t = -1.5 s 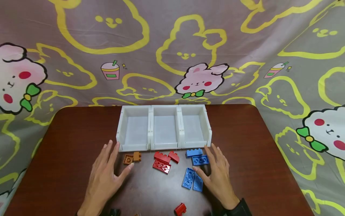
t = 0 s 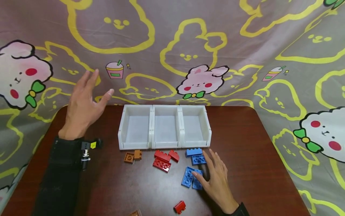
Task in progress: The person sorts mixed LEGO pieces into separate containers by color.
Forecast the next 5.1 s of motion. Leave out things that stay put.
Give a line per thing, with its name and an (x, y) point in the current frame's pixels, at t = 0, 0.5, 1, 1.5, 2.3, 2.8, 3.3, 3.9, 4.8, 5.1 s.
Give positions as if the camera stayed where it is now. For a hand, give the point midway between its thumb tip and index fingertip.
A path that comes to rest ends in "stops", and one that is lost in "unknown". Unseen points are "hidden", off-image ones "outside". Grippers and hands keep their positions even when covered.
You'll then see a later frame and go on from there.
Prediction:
left hand: (101, 84) (133, 106) (134, 112) stops
right hand: (195, 163) (200, 161) (198, 159) (194, 155) (197, 157) (199, 153) (195, 157) (193, 161) (193, 174) (193, 171)

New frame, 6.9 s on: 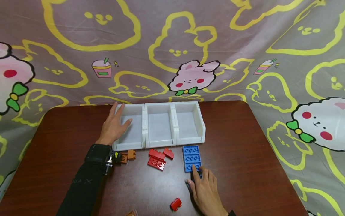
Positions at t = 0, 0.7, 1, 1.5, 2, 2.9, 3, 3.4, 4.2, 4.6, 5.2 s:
blue 2x4 LEGO brick: hidden (193, 191) (195, 182) (195, 181) (195, 179) (194, 176) (194, 176) (192, 176) (193, 177) (193, 178) (203, 176)
long red LEGO brick: (156, 163) (156, 163) (156, 163) (156, 163) (156, 163) (156, 163) (156, 163) (156, 163) (156, 163) (156, 163) (153, 170)
right hand: (188, 173) (188, 191) (192, 183) (195, 187) (190, 189) (188, 185) (188, 185) (186, 173) (188, 160) (184, 158) (152, 170)

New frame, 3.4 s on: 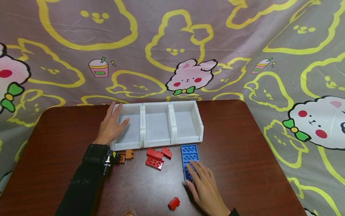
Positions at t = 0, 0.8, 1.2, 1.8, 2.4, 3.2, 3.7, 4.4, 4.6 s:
blue 2x4 LEGO brick: (190, 175) (191, 176) (191, 177) (200, 176) stops
long red LEGO brick: (155, 154) (155, 154) (155, 154) (154, 159) (156, 163) (162, 158) (164, 155) stops
short red LEGO brick: (167, 153) (167, 153) (167, 153) (167, 153) (167, 153) (167, 153) (167, 153) (166, 173) (166, 170)
long red LEGO brick: (154, 163) (154, 163) (154, 163) (151, 170) (153, 176) stops
right hand: (184, 173) (186, 159) (183, 157) (150, 169) (155, 171) (159, 166) (163, 161) (162, 171) (163, 167)

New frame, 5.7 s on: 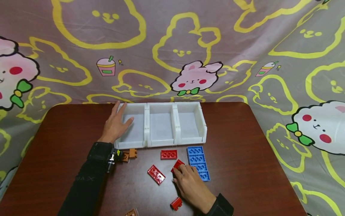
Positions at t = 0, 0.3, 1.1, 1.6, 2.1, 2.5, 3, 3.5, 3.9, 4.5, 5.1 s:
short red LEGO brick: (178, 166) (181, 163) (181, 154) stops
long red LEGO brick: (156, 174) (156, 174) (156, 174) (156, 174) (156, 174) (156, 174) (156, 174) (156, 174) (156, 174) (156, 173) (164, 168)
short red LEGO brick: (176, 203) (176, 203) (176, 203) (176, 203) (175, 194) (179, 177) (180, 174) (181, 168) stops
right hand: (170, 176) (175, 171) (178, 158) (173, 166) (171, 197) (178, 185) (174, 180) (174, 176) (174, 175) (153, 185) (164, 172)

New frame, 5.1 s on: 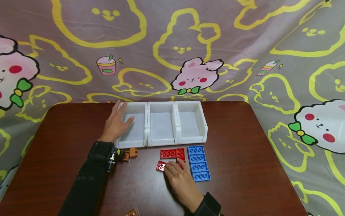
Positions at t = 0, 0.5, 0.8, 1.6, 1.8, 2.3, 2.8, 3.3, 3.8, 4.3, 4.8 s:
small brown LEGO brick: (133, 212) (133, 212) (133, 212) (133, 212) (133, 212) (143, 213) (153, 214) (143, 198) (142, 186) (144, 165) (148, 156)
right hand: (164, 171) (160, 174) (162, 172) (158, 175) (139, 201) outside outside (147, 213) (136, 200) (142, 174) (148, 162)

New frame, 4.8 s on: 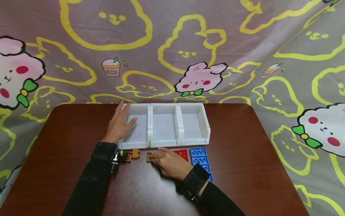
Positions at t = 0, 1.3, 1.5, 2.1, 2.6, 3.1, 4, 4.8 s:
small brown LEGO brick: (129, 157) (126, 167) (133, 171) (148, 172) (150, 167) hidden hidden (151, 166)
small brown LEGO brick: (136, 154) (136, 154) (136, 154) (136, 154) (136, 154) (136, 154) (134, 165) (146, 180)
right hand: (151, 163) (125, 173) (131, 179) (147, 180) (150, 174) (140, 168) (132, 169) (143, 193)

